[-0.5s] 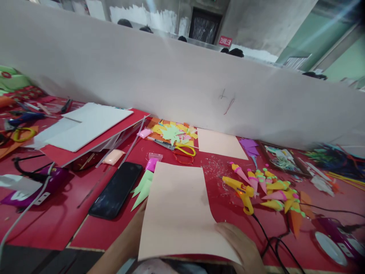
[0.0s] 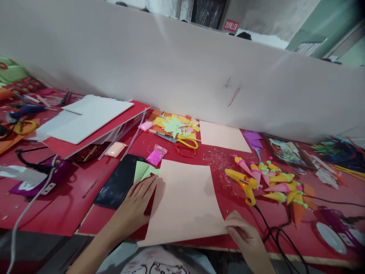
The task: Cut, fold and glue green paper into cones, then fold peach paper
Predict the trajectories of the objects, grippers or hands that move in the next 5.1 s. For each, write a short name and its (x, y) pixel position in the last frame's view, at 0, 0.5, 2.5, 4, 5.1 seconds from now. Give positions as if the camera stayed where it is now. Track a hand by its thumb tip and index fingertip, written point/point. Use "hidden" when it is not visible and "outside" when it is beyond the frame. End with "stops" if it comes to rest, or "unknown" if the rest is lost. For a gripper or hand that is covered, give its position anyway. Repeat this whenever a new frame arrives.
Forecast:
peach paper sheet: (184, 204) (196, 215) (196, 206) (187, 190) (187, 188)
left hand: (151, 207)/(160, 181) (173, 237)/(183, 234) (172, 229)/(178, 225) (161, 198)/(156, 202) (180, 212)/(186, 195)
right hand: (226, 228)/(222, 231) (224, 250)/(217, 224) (225, 234)/(219, 232) (215, 196)/(218, 206) (217, 195)/(217, 202)

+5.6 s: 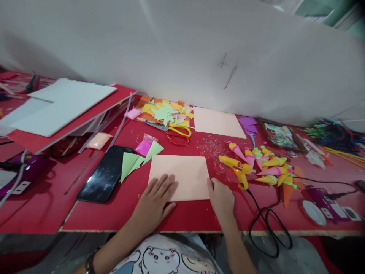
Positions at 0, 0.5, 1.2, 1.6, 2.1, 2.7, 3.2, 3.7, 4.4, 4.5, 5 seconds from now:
left hand: (174, 202)/(179, 183) (173, 201)/(178, 183) (176, 225)/(184, 193) unknown
right hand: (209, 180)/(211, 187) (209, 180)/(211, 186) (209, 180)/(211, 185) (210, 180)/(211, 185) (209, 180)/(211, 185) (209, 180)/(211, 185) (208, 182)/(210, 179) (163, 222)/(156, 203) (208, 215)/(200, 199) (216, 214)/(208, 200) (204, 205)/(201, 194)

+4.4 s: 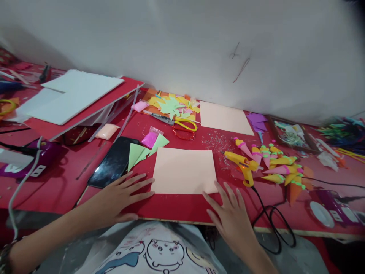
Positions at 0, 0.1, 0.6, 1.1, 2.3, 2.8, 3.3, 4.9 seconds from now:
peach paper sheet: (184, 171) (184, 171) (184, 172) (186, 172) (185, 180) (163, 184) (174, 171) (173, 208)
left hand: (137, 214)/(154, 194) (137, 213)/(154, 195) (151, 197)/(158, 192) (165, 193)/(172, 181) unknown
right hand: (212, 208)/(204, 192) (220, 208)/(212, 193) (208, 198)/(205, 188) (187, 197)/(185, 182) (203, 170)/(202, 175) (225, 159)/(220, 162) (195, 165)/(191, 168) (189, 179)/(189, 185)

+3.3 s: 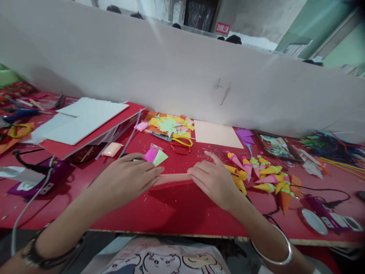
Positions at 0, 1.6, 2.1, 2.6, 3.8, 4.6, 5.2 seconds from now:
peach paper sheet: (174, 180) (174, 208) (160, 203) (172, 190) (180, 178) (177, 179) (177, 186)
left hand: (159, 174)/(164, 172) (171, 186)/(164, 195) unknown
right hand: (190, 174)/(188, 177) (186, 184)/(186, 190) (221, 178)/(218, 182) (191, 180)/(188, 181) (206, 170)/(211, 158) (172, 205)/(180, 178) (174, 203)/(177, 180)

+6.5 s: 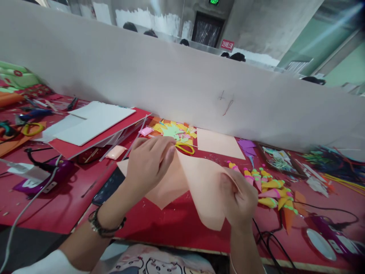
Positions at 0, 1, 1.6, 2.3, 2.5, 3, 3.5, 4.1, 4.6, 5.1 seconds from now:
peach paper sheet: (185, 179) (181, 191) (178, 186) (191, 186) (190, 186) (193, 185) (190, 181) (210, 181) (217, 178) (227, 177)
peach paper half sheet: hidden hidden hidden hidden hidden hidden hidden (150, 174) (145, 170) (141, 163)
left hand: (171, 148)/(175, 144) (174, 150)/(164, 161) (166, 154)/(151, 164) (139, 170)/(146, 175) (140, 163)/(139, 174) (155, 187)/(151, 188) unknown
right hand: (222, 178)/(216, 173) (222, 173)/(216, 176) (223, 177)/(219, 178) (235, 178)/(231, 182) (233, 177)/(229, 182) (231, 176)/(227, 178) (230, 173)/(227, 183) (237, 173)/(232, 176) (246, 174)/(241, 174) (262, 180)/(259, 177)

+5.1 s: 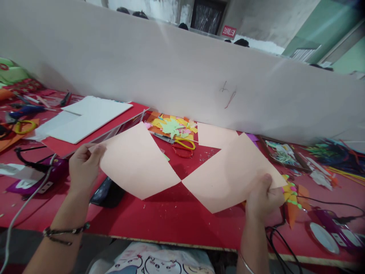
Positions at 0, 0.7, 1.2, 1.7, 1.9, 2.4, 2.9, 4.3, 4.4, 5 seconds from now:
peach paper sheet: (231, 175) (258, 184) (244, 189) (220, 159) (205, 163) (185, 172) (179, 175) (191, 183) (192, 182) (186, 186)
peach paper half sheet: (139, 161) (160, 131) (139, 147) stops
left hand: (112, 147)/(125, 164) (120, 124)/(123, 124) (117, 155)/(116, 149) (161, 184)/(170, 160) (175, 176)/(179, 163) (174, 158)/(182, 159) (180, 164)/(179, 171) (183, 194)/(186, 203) (183, 194)/(185, 203) (183, 183)/(188, 184)
right hand: (268, 177)/(263, 174) (279, 192)/(275, 186) (274, 196)/(271, 192) (248, 171)/(239, 165) (241, 166)/(239, 161) (199, 193)/(185, 182) (185, 207)/(193, 174) (199, 178)/(196, 173) (199, 179)/(197, 173) (194, 183)/(191, 178)

